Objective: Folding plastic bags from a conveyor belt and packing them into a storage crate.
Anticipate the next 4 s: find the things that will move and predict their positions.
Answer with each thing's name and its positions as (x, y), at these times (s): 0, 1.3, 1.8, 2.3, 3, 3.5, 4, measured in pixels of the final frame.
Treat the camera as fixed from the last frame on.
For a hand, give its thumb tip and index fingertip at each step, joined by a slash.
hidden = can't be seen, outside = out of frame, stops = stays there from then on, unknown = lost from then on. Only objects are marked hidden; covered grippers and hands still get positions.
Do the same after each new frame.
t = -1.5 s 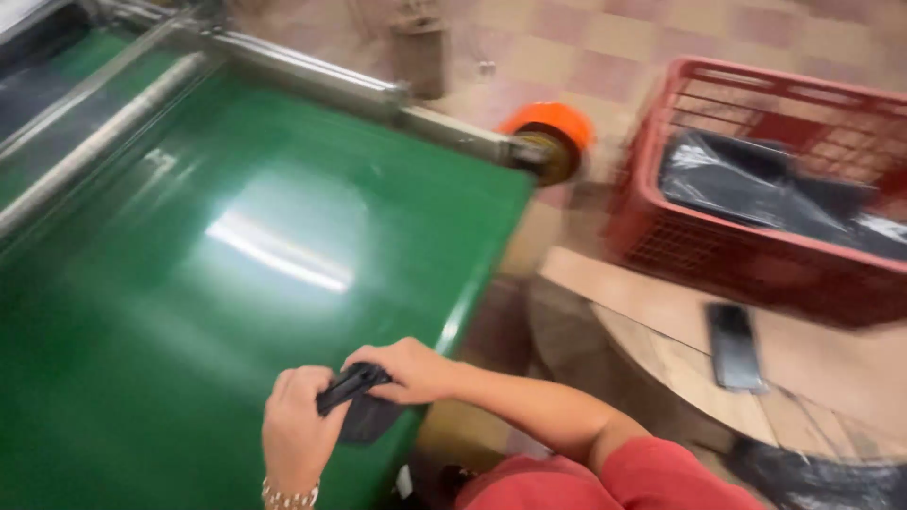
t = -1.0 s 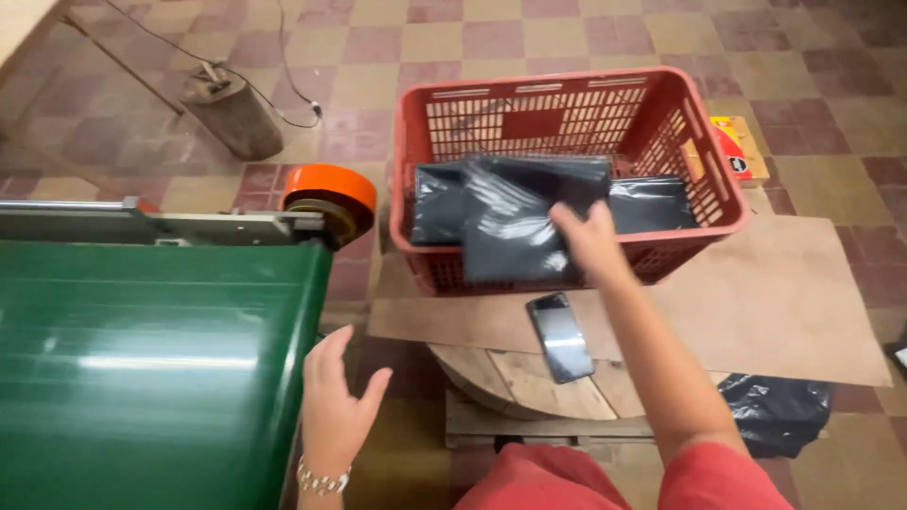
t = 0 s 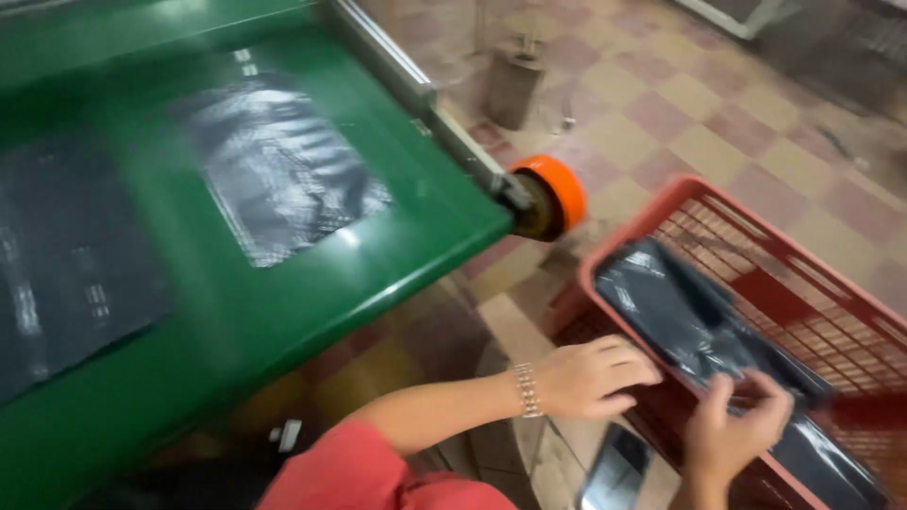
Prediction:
black plastic bag: (64, 262) outside outside (35, 265) (59, 252) (46, 289) (44, 289)
left hand: (637, 399)/(661, 378) (165, 389)/(153, 364) outside outside (25, 246)/(58, 251) outside (49, 359)/(42, 367)
right hand: (725, 381)/(746, 377) (146, 347)/(137, 354) (193, 358)/(177, 358) (131, 215)/(142, 213) (132, 206)/(135, 194) (171, 283)/(142, 279) (123, 319)/(83, 299)

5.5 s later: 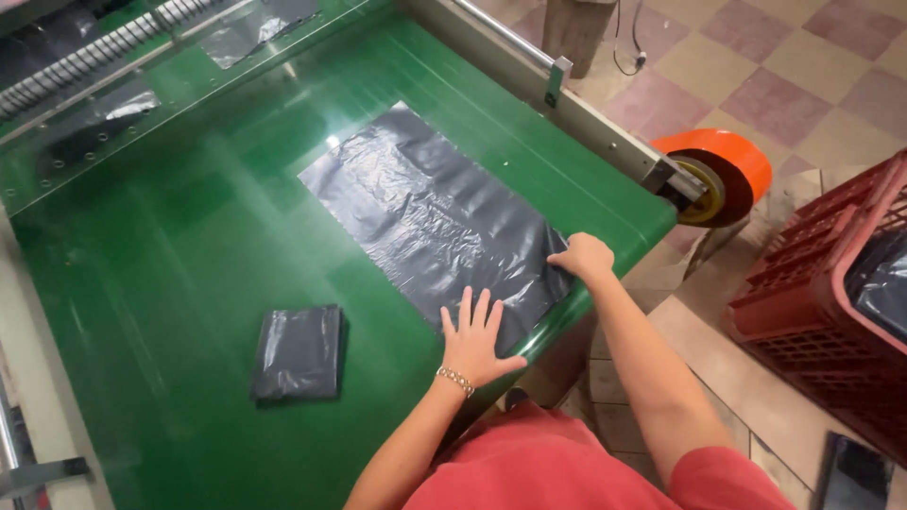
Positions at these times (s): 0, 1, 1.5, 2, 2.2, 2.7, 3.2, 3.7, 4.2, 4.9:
black plastic bag: (437, 227) (456, 259) (464, 254) (454, 260) (452, 254) (457, 271) (465, 260) (490, 262) (522, 245) (329, 319)
left hand: (528, 365)/(497, 305) (368, 231)/(363, 234) (361, 210)/(353, 214) (393, 201)/(381, 207) (380, 218)/(410, 220) (382, 283)/(381, 279) (434, 305)/(435, 310) (446, 220)/(438, 249) (471, 224)/(462, 224) (264, 330)/(249, 341)
right hand: (546, 261)/(569, 256) (488, 164)/(475, 175) (461, 163)/(473, 168) (438, 177)/(441, 166) (439, 165)/(433, 150) (510, 234)/(505, 234) (491, 301)/(456, 270) (510, 264)/(500, 257) (523, 254)/(521, 251) (320, 335)/(325, 314)

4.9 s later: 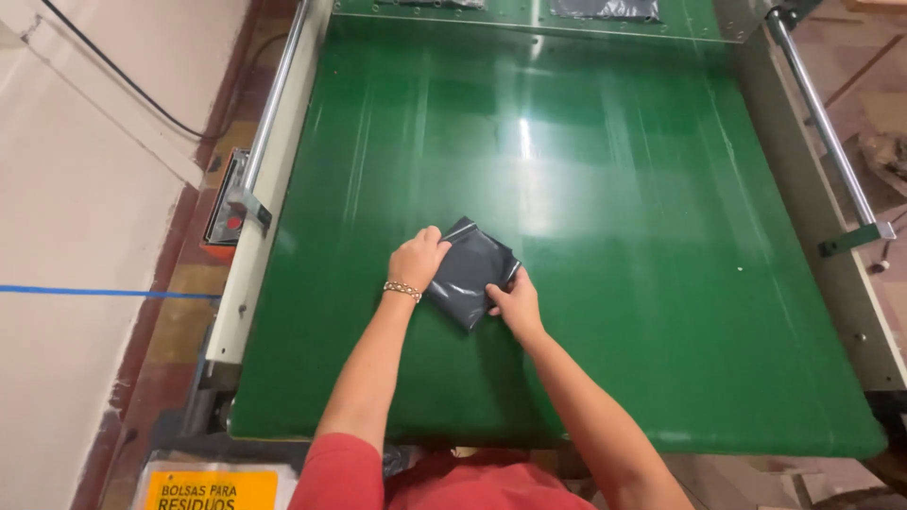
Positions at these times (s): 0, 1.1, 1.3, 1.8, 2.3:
black plastic bag: (465, 288) outside outside outside hidden
black plastic bag: (471, 269) outside outside outside outside
left hand: (450, 245)/(434, 244) outside outside outside outside
right hand: (488, 286)/(501, 273) outside outside outside outside

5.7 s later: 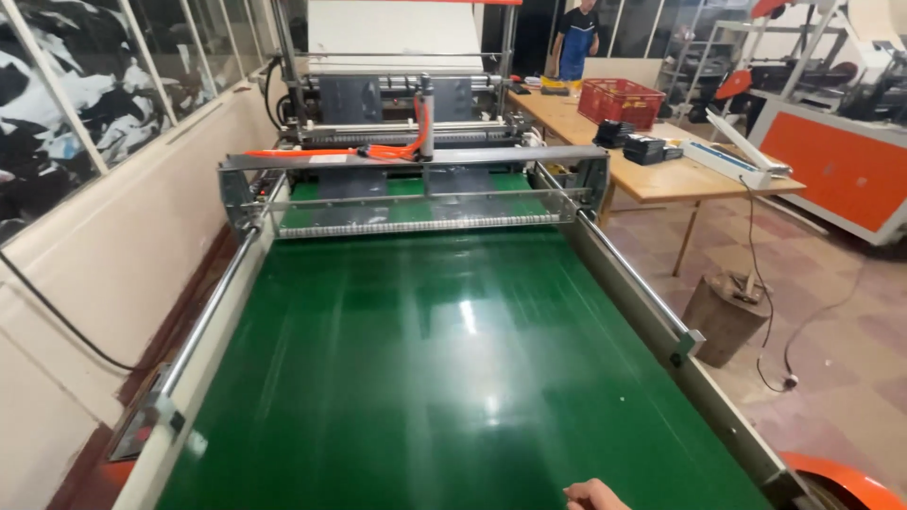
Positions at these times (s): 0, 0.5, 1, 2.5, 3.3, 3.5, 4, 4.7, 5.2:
black plastic bag: (461, 195) (461, 195) (461, 195) (537, 399) (515, 404) (513, 402) (508, 391) (511, 424) (516, 425)

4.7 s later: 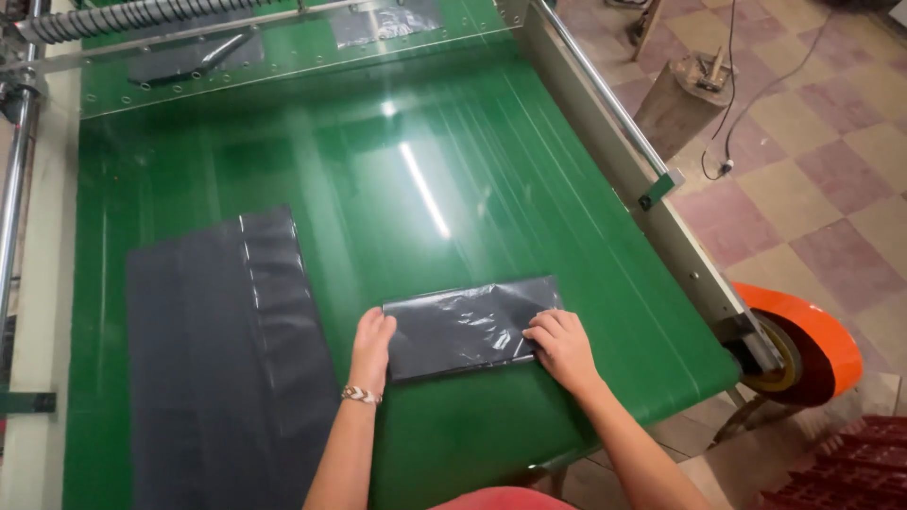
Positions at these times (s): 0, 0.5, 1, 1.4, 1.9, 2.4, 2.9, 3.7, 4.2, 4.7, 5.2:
black plastic bag: (472, 329) (479, 334) (490, 380) (522, 338) (532, 340) stops
black plastic bag: (227, 366) (227, 366) (227, 366) (227, 366) (227, 366) (249, 385) (246, 381) (274, 392) (305, 334) (312, 345) (291, 369)
left hand: (393, 322)/(376, 311) (435, 379)/(430, 383) (493, 329)/(485, 361) (482, 297)/(469, 329) (494, 317)/(480, 318) outside/(306, 485) outside/(293, 506) outside (176, 302)/(176, 296) (200, 302)/(176, 290) (122, 368)/(185, 354)
right hand: (536, 340)/(528, 336) (512, 376)/(496, 347) (495, 421)/(474, 400) (523, 392)/(509, 378) (551, 378)/(553, 371) (373, 473)/(362, 444) (359, 473)/(312, 450) (364, 495)/(352, 487) (316, 289)/(324, 280) (315, 268)/(322, 243) (324, 356)/(311, 358)

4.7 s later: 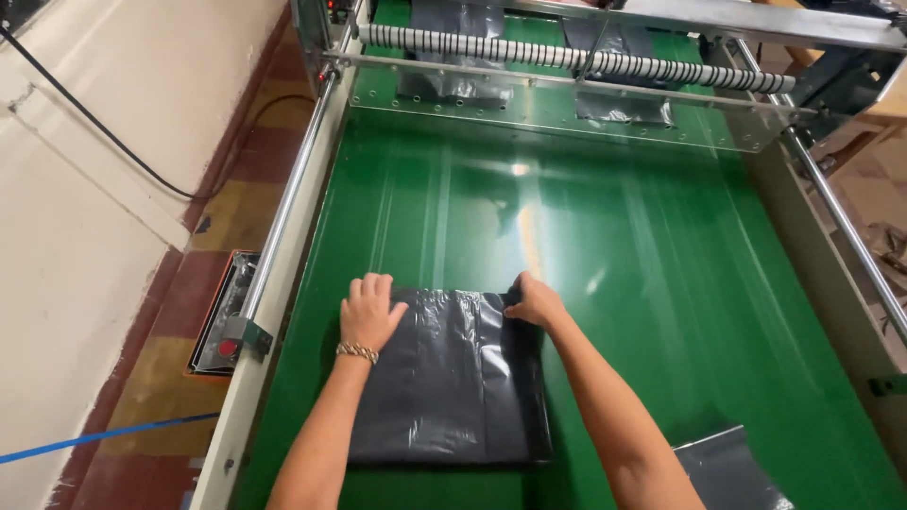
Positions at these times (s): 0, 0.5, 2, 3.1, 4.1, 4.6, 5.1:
black plastic bag: (730, 475) (730, 475) (730, 475) (708, 480) outside outside outside
black plastic bag: (451, 377) (440, 411) (497, 449) (777, 506) outside outside outside
left hand: (405, 306)/(392, 288) (338, 345)/(384, 352) (465, 409)/(446, 412) (708, 432)/(688, 424) outside outside unknown
right hand: (505, 312)/(515, 290) (520, 414)/(516, 413) (505, 452)/(497, 445) outside/(819, 506) outside outside outside

